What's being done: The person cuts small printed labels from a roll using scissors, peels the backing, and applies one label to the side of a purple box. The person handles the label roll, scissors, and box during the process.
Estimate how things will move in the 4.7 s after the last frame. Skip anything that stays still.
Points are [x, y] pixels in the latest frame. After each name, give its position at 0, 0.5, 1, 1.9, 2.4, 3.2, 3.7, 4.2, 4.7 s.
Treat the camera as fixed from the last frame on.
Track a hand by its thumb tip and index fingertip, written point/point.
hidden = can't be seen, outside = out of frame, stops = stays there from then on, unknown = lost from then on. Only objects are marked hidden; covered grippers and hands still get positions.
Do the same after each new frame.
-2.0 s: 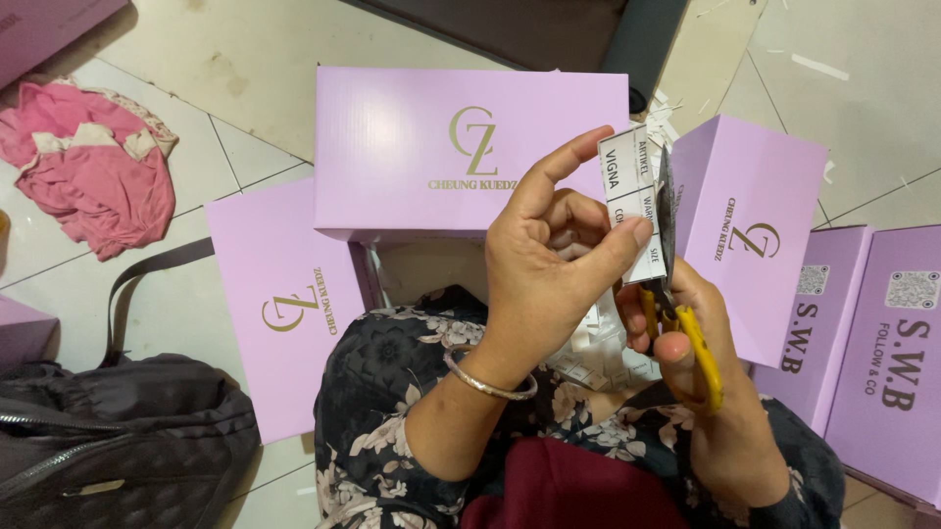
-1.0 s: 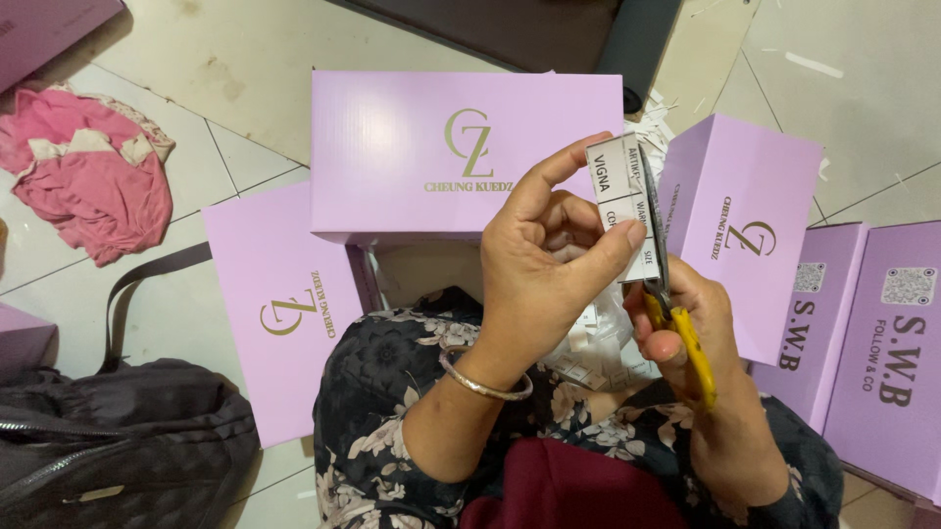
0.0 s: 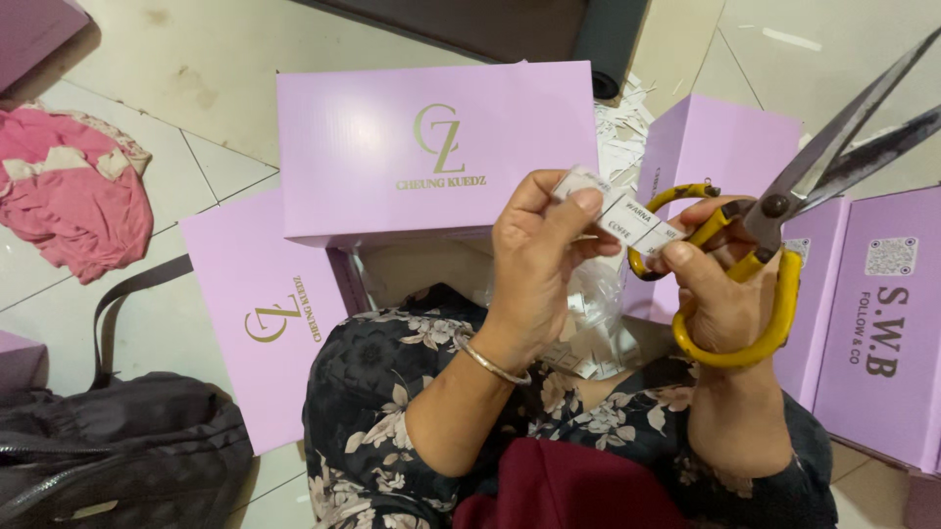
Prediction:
yellow-handled scissors: [762, 229] [698, 233] [614, 261] [607, 264] [614, 264] [661, 225] [571, 299] [607, 288] [607, 288]
white printed label: [620, 219] [556, 204] [546, 206] [553, 207] [556, 207] [556, 206] [598, 219] [635, 232] [695, 259]
left hand: [596, 203]/[596, 181] [600, 203]/[601, 176] [596, 196]/[589, 167] [601, 199]/[592, 168] [605, 200]/[595, 170] [564, 194]/[589, 172] [602, 210]/[619, 185] [640, 232]/[640, 217] [637, 251]/[647, 207]
right hand: [675, 248]/[693, 220] [690, 268]/[649, 228] [617, 297]/[588, 255] [614, 295]/[584, 263] [615, 293]/[592, 266] [639, 231]/[663, 254] [573, 276]/[580, 276] [656, 244]/[655, 229] [718, 253]/[720, 250]

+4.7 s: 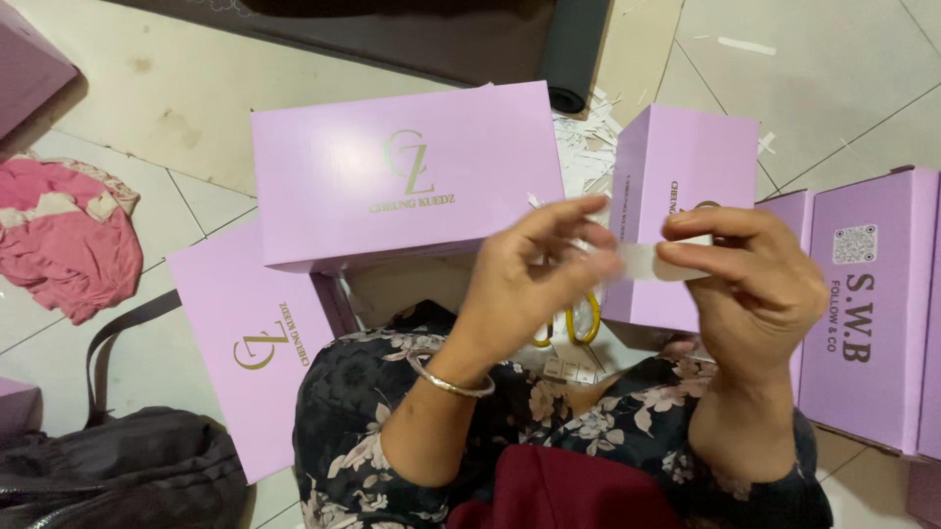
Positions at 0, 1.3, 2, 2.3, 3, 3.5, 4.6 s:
white printed label: [656, 259] [645, 257] [645, 280] [648, 270] [647, 277] [651, 284] [644, 256]
left hand: [595, 254]/[604, 212] [614, 265]/[614, 252] [611, 272]/[602, 272] [613, 273]/[605, 270] [610, 273]/[604, 274] [613, 288]/[614, 285] [608, 257]/[598, 255]
right hand: [678, 251]/[677, 248] [630, 269]/[638, 264] [626, 273]/[644, 286] [632, 266]/[648, 274] [635, 274]/[648, 285] [636, 285]/[643, 293] [634, 255]/[644, 262]

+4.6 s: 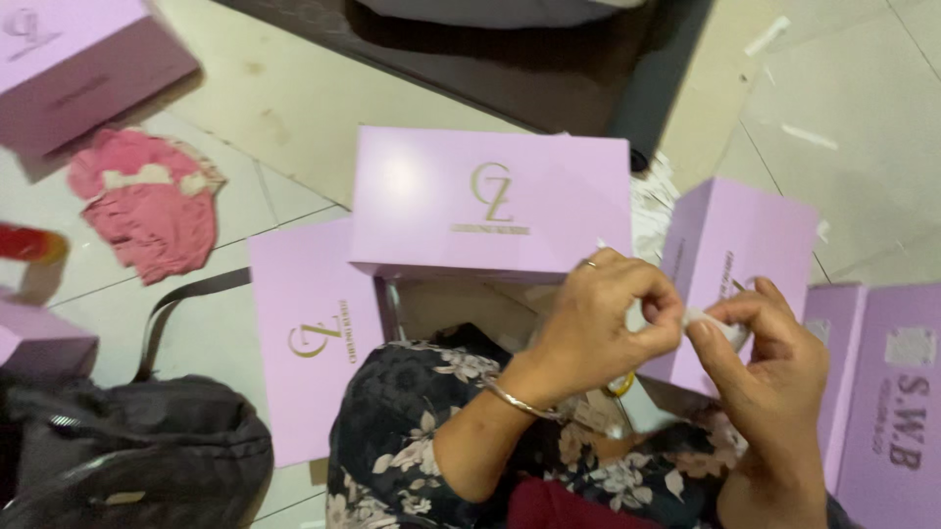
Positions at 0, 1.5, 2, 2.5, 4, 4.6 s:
white printed label: [709, 323] [705, 318] [708, 327] [707, 350] [732, 378] [729, 341]
left hand: [677, 319]/[666, 315] [666, 314]/[650, 316] [674, 323]/[670, 317] [674, 340]/[675, 346] [689, 360]/[685, 354] [681, 354]/[675, 356]
right hand: [694, 321]/[703, 329] [694, 322]/[701, 329] [693, 325]/[704, 337] [694, 351]/[692, 351] [700, 355]/[720, 373] [729, 349]/[780, 329]

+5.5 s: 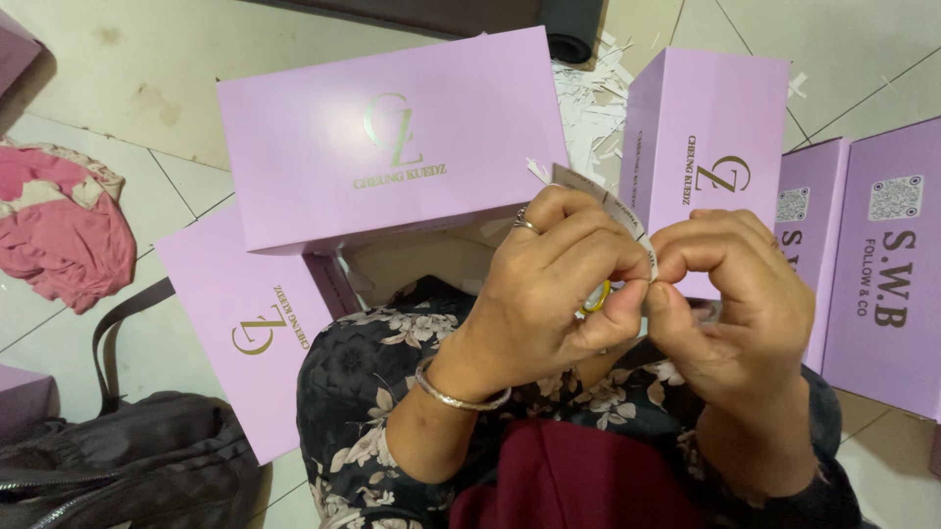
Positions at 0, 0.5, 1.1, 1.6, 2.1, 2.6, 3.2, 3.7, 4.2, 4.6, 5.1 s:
white printed label: [615, 210] [622, 213] [625, 209] [622, 208] [623, 212] [621, 215] [623, 209] [626, 215] [626, 213] [632, 222] [651, 240]
left hand: [641, 281]/[631, 274] [645, 281]/[629, 278] [631, 284]/[621, 278] [643, 279]/[625, 276] [644, 280]/[624, 278] [631, 274]/[623, 267] [636, 288]/[624, 282] [629, 280]/[624, 274] [637, 272]/[625, 272] [631, 274]/[626, 274] [636, 307]/[630, 282]
right hand: [642, 274]/[666, 270] [647, 280]/[659, 273] [653, 284]/[657, 274] [643, 272]/[662, 268] [644, 272]/[658, 265] [650, 278]/[651, 262] [646, 277]/[661, 271] [645, 291]/[642, 266] [648, 270]/[648, 270] [651, 268]/[652, 268] [658, 264]/[669, 244]

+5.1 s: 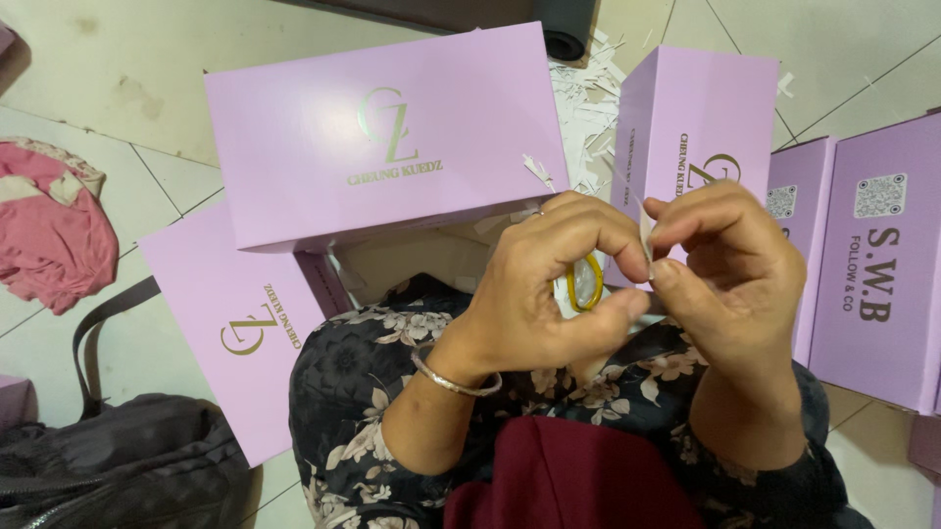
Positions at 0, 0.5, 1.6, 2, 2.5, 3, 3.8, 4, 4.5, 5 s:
white printed label: [647, 235] [666, 253] [646, 233] [615, 208] [599, 199] [600, 203] [598, 200] [605, 200] [615, 200] [621, 202]
left hand: [633, 302]/[627, 277] [628, 273]/[624, 257] [617, 270]/[609, 271] [629, 276]/[612, 273] [627, 267]/[610, 261] [632, 263]/[611, 264] [631, 263]/[612, 261] [644, 263]/[616, 260] [644, 261]/[618, 262] [637, 263]/[616, 257]
right hand: [654, 258]/[664, 238] [665, 256]/[669, 253] [638, 283]/[657, 272] [630, 272]/[655, 268] [630, 266]/[636, 256] [633, 262]/[635, 262] [642, 268]/[651, 249] [644, 262]/[660, 258] [639, 261]/[649, 260] [647, 256]/[653, 252]

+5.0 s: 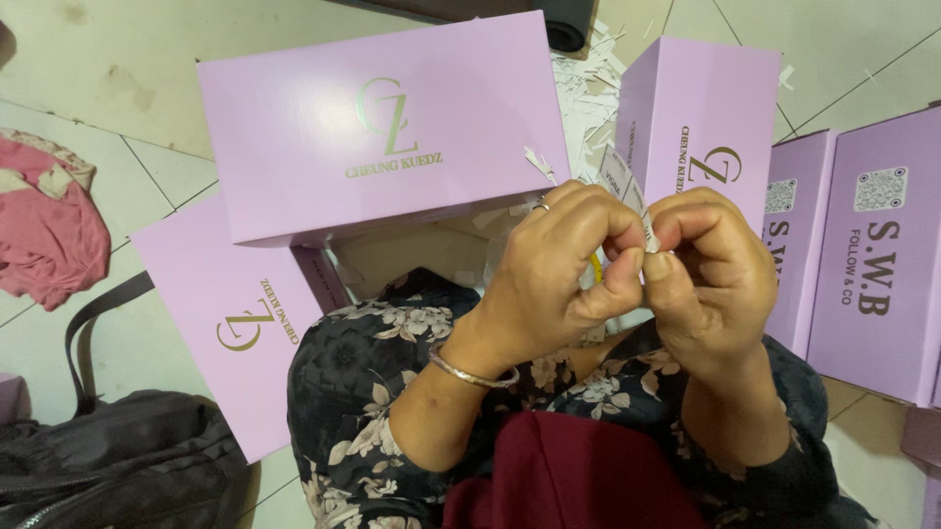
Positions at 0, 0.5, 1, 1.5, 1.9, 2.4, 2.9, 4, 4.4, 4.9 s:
white printed label: [628, 194] [627, 205] [624, 202] [626, 205] [640, 242] [636, 206] [627, 222] [632, 206] [627, 203] [639, 231]
right hand: [653, 248]/[658, 245] [654, 247]/[652, 244] [648, 244]/[655, 247] [634, 255]/[653, 251] [644, 262]/[651, 256] [649, 253]/[659, 243] [636, 256]/[648, 253] [648, 253]/[657, 252] [637, 249]/[649, 246] [653, 250]/[657, 255]

